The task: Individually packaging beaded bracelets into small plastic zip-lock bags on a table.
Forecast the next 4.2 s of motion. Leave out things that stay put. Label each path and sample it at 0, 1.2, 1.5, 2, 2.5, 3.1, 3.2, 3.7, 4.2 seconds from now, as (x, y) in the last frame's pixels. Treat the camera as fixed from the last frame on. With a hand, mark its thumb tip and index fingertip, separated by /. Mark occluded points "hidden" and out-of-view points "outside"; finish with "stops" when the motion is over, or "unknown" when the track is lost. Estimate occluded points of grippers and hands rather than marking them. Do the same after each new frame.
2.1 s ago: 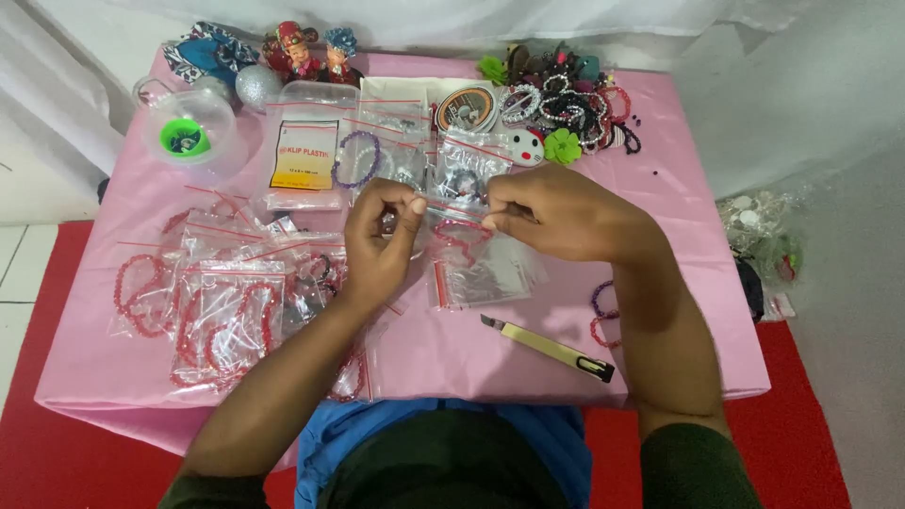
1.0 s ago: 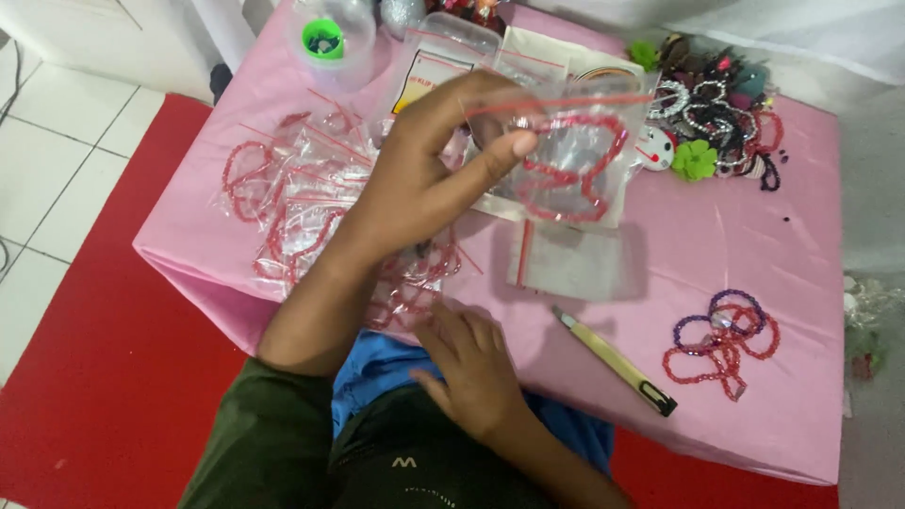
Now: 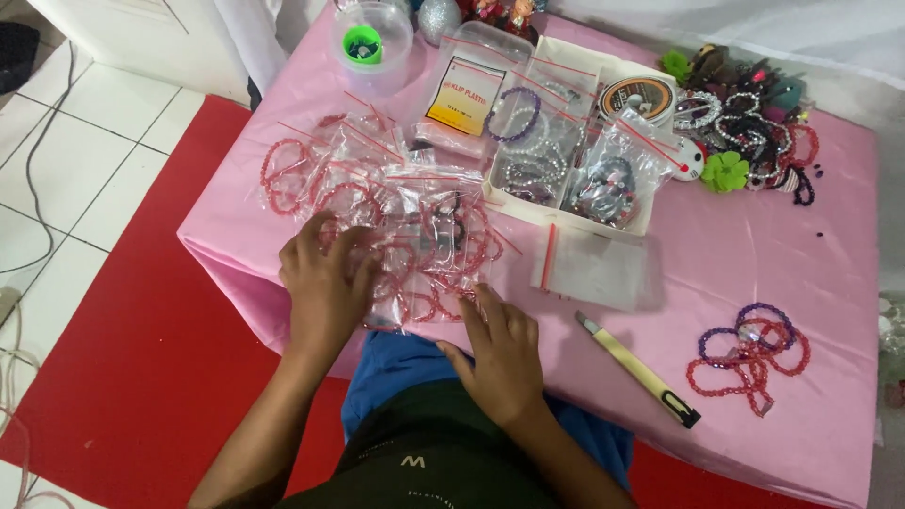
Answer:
bunch of bagged bracelets: hidden (523, 284) (532, 288) (506, 306) (507, 294) (517, 301) stops
zip bag with black bracelet: (444, 223) (444, 223) (444, 223) (444, 223) (444, 223) (440, 228) (445, 229) (466, 265) (482, 295)
left hand: (377, 257)/(369, 234) (439, 244)/(398, 200) (435, 250)/(393, 187) (467, 333)/(473, 250) (477, 332)/(476, 265) (443, 246)/(406, 226) (447, 251)/(411, 229) (478, 305)/(458, 254) (485, 325)/(476, 250)
right hand: (441, 344)/(461, 298) (517, 281)/(521, 271) (522, 287)/(528, 277) (510, 298)/(523, 296) (519, 294)/(535, 286) (520, 298)/(537, 294) (523, 297)/(538, 295) (528, 300)/(541, 298) (536, 284)/(550, 286)

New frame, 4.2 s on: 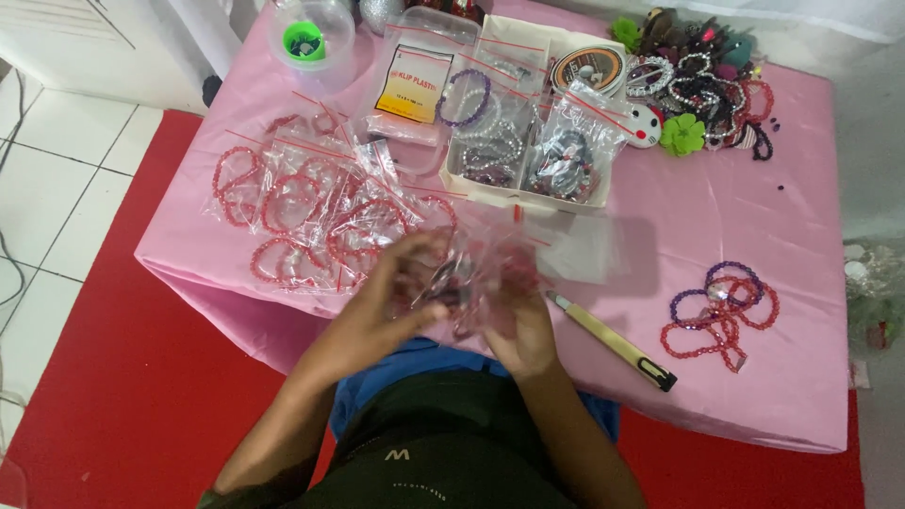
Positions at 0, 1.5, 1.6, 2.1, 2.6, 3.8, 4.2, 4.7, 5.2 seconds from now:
bunch of bagged bracelets: (481, 283) (478, 282) (479, 282) (481, 300) (506, 280) (502, 280) (496, 283) (490, 291) (523, 280)
zip bag with black bracelet: (445, 283) (451, 295) (453, 299) (478, 307) (492, 290) (485, 303) (478, 306) hidden hidden
left hand: (446, 313)/(432, 239) (413, 287)/(420, 280) (411, 294)/(414, 288) (457, 332)/(450, 336) (436, 268)/(424, 236) (419, 316)/(417, 265) (437, 271)/(400, 210) (457, 290)/(454, 231) (515, 288)/(517, 237)
right hand: (494, 266)/(508, 266) (505, 253)/(505, 279) (511, 260)/(497, 270) (507, 274)/(500, 295) (536, 259)/(515, 255) (525, 265)/(512, 261) (523, 272)/(513, 279) (506, 272)/(515, 286) (504, 285)/(561, 252)

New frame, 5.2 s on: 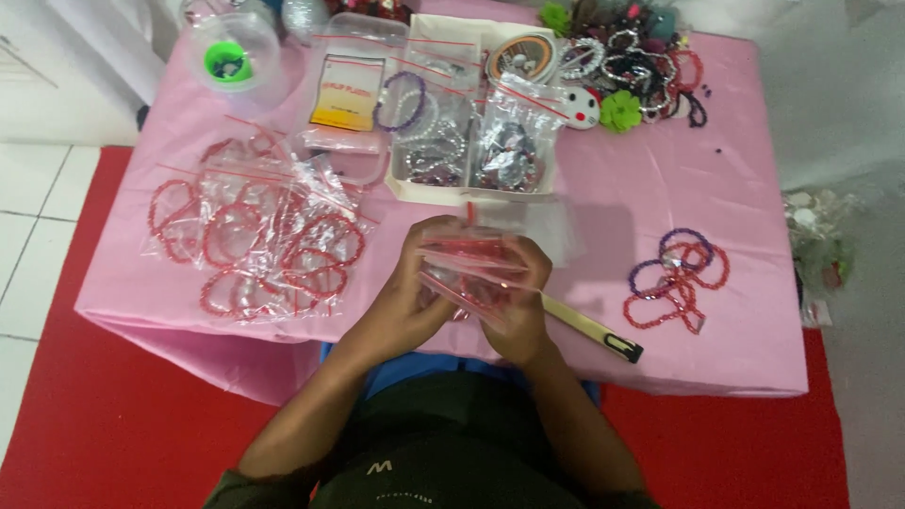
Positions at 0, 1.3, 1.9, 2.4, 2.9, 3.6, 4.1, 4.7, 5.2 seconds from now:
bunch of bagged bracelets: (474, 276) (473, 285) (473, 277) (474, 283) (467, 292) (476, 306) (477, 309) (464, 296) (462, 294)
left hand: (465, 286)/(460, 235) (455, 285)/(435, 267) (434, 260)/(429, 259) (419, 251)/(416, 255) (426, 266)/(430, 265) (448, 275)/(447, 279) (466, 283)/(457, 271) (464, 289)/(439, 258) (440, 279)/(440, 262)
right hand: (459, 283)/(508, 243) (486, 276)/(503, 281) (491, 256)/(483, 246) (483, 308)/(514, 286) (460, 297)/(486, 251) (450, 328)/(481, 255) (456, 320)/(471, 260) (463, 286)/(472, 278) (476, 269)/(480, 261)

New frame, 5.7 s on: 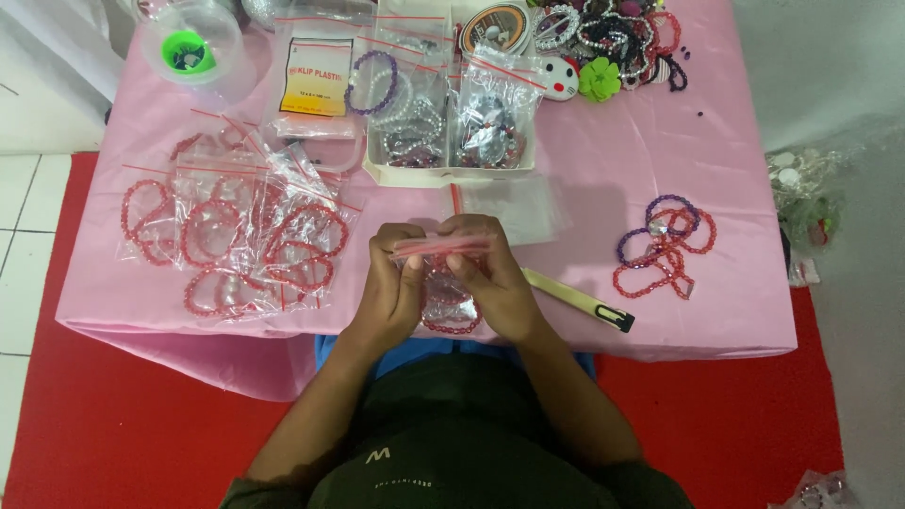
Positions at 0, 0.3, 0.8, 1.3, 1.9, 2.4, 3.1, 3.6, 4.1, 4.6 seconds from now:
bunch of bagged bracelets: (448, 280) (455, 277) (472, 283) (466, 287) (461, 291) (467, 292) (461, 279) (459, 275) (444, 286) (451, 291)
pile of bagged red bracelets: (233, 226) (233, 226) (237, 225) (240, 227) (239, 232) (250, 217) (237, 223) (237, 223) (237, 223) (231, 231)
left hand: (412, 254)/(416, 253) (407, 254)/(399, 230) (320, 249)/(295, 210) (249, 229)/(181, 180) (255, 241)/(216, 208) (316, 219)/(314, 185) (427, 234)/(456, 213) (473, 280)/(442, 223) (435, 286)/(404, 218) (251, 195)/(218, 146)
right hand: (450, 259)/(449, 232) (464, 250)/(460, 240) (494, 239)/(500, 227) (485, 252)/(473, 232) (485, 248)/(489, 235) (483, 254)/(487, 237) (475, 248)/(473, 229) (459, 259)/(499, 207) (466, 248)/(471, 237) (460, 251)/(462, 249)

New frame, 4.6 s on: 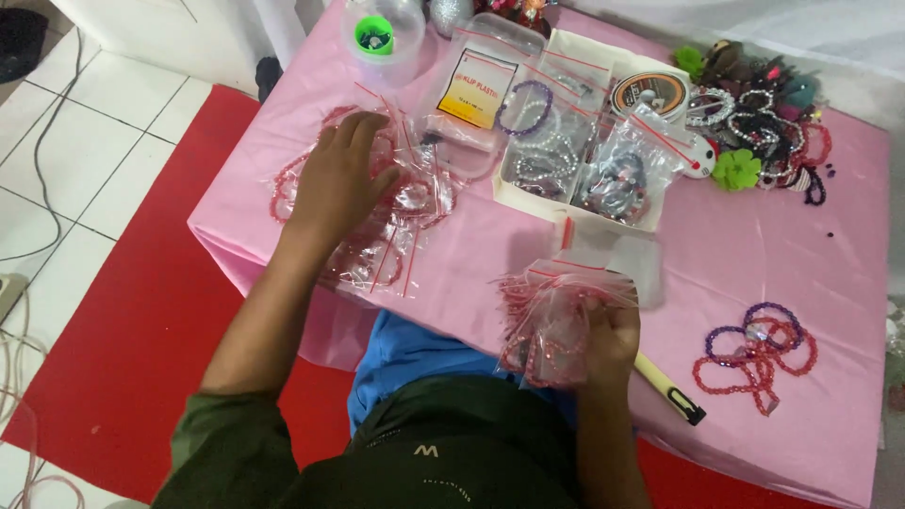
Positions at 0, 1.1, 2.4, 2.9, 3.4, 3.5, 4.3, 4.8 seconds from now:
bunch of bagged bracelets: (554, 322) (554, 324) (567, 306) (720, 308) (758, 239) (755, 242) (758, 223) (750, 231)
zip bag with red bracelet: hidden (487, 171) (572, 257) hidden hidden hidden hidden hidden
left hand: (393, 172)/(386, 123) (476, 162)/(463, 153) (560, 284)/(562, 250) (747, 262)/(743, 227) (825, 173)/(749, 155) (823, 183)/(767, 151) (683, 265)/(760, 219) (726, 252)/(753, 228)
right hand: (577, 288)/(578, 286) (595, 301)/(593, 300) (594, 274)/(599, 260) (786, 253)/(773, 248) (801, 199)/(837, 207) (788, 207)/(829, 214) (797, 198)/(810, 184) (777, 209)/(790, 208)

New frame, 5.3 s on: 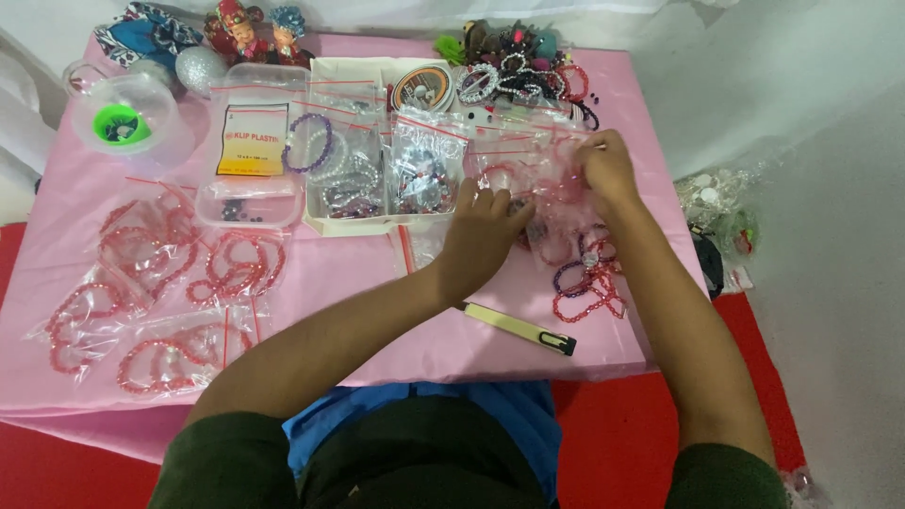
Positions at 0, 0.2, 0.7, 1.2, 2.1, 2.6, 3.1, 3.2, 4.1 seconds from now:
bunch of bagged bracelets: (540, 184) (548, 181) (543, 165) (544, 165) (534, 174) (553, 161) (546, 175) (543, 174) (523, 188)
left hand: (510, 217)/(523, 213) (514, 219)/(514, 215) (499, 189)/(511, 169) (508, 185)/(506, 192) (509, 207)/(511, 182) (524, 189)/(526, 171) (538, 205)/(525, 157) (530, 200)/(523, 166) (414, 298)/(419, 271)
right hand: (575, 168)/(580, 147) (626, 134)/(632, 126) (605, 134)/(611, 135) (623, 147)/(629, 139) (551, 189)/(571, 179) (614, 147)/(634, 119) (571, 172)/(591, 143) (556, 160)/(585, 143) (543, 232)/(536, 209)

